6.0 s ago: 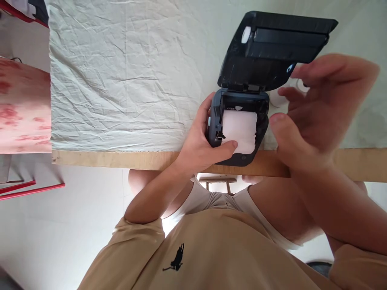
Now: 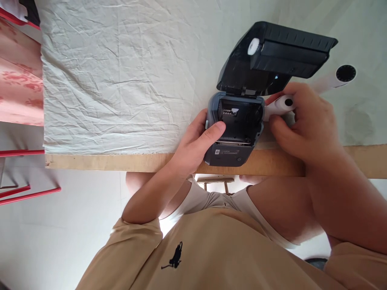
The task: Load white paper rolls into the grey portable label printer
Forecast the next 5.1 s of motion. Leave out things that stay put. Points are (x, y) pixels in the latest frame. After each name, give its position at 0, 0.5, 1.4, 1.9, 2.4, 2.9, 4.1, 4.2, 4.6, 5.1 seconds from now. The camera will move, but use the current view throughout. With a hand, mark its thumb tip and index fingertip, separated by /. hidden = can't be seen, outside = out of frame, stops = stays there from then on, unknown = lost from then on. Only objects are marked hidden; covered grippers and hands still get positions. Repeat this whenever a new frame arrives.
thick white paper roll with narrow core: (278, 106) (275, 108) (254, 118) (241, 123) (239, 132) (237, 148) (234, 147) (233, 146) (234, 148) (235, 130)
left hand: (225, 115)/(227, 117) (225, 115)/(227, 117) (224, 112)/(227, 117) (221, 114)/(227, 116) (234, 135)/(219, 95) (243, 147)/(220, 98) (214, 103)/(221, 112) (215, 102)/(221, 113) (212, 104)/(224, 111) (216, 106)/(222, 110)

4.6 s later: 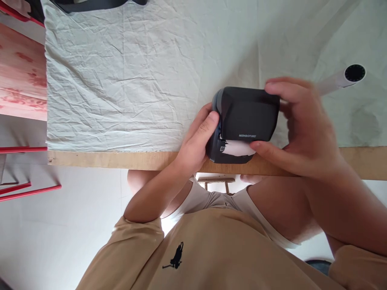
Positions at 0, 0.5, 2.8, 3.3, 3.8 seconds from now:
thin white paper roll with wide core: (337, 81) hidden (337, 82) (321, 86) (261, 126)
thick white paper roll with narrow core: (238, 147) (240, 129) (282, 98) stops
left hand: (219, 101)/(230, 110) (223, 103)/(228, 108) (229, 101)/(232, 115) (229, 102)/(232, 116) (238, 112)/(235, 109)
right hand: (243, 149)/(260, 85) (282, 78)/(309, 108) (294, 94)/(320, 66) (289, 102)/(310, 59) (248, 125)/(252, 134)

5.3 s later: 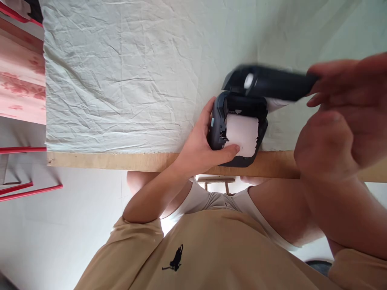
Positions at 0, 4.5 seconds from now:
thin white paper roll with wide core: (242, 133) (343, 74)
left hand: (254, 149)/(223, 98) (192, 98)/(224, 123)

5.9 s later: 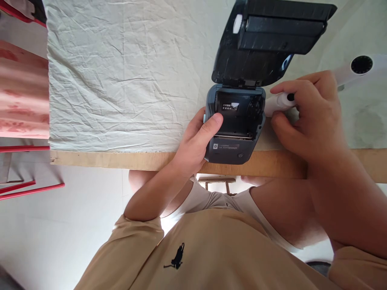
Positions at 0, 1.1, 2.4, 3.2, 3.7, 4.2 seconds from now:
thick white paper roll with narrow core: (279, 102) (271, 118) (239, 144) (235, 148) (234, 148) (244, 131)
left hand: (219, 100)/(227, 116) (234, 104)/(225, 115) (239, 151)/(208, 90) (200, 95)/(228, 114) (206, 90)/(220, 120) (231, 112)/(229, 115)
right hand: (273, 116)/(265, 92) (269, 116)/(262, 117) (314, 101)/(296, 56) (242, 135)/(242, 87) (236, 143)/(253, 77) (271, 115)/(286, 124)

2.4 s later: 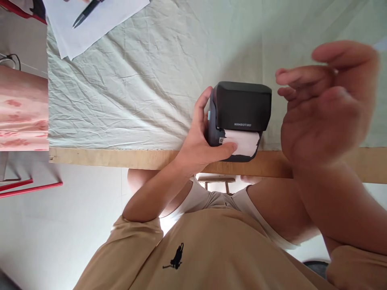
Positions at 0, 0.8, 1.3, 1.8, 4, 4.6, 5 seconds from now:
thin white paper roll with wide core: (348, 73) (348, 73) (348, 73) (348, 73) (335, 79) (327, 81) (325, 80)
thick white paper roll with narrow core: (241, 143) (237, 147) (235, 147) (246, 130) (285, 92) stops
left hand: (241, 150)/(210, 89) (203, 92)/(231, 112) (210, 87)/(222, 118) (235, 109)/(232, 113) (239, 105)/(229, 112) stops
right hand: (321, 97)/(303, 52) (245, 134)/(245, 85) (239, 142)/(258, 74) (275, 112)/(289, 122) (325, 96)/(336, 64) (297, 96)/(321, 65) (300, 101)/(318, 57)

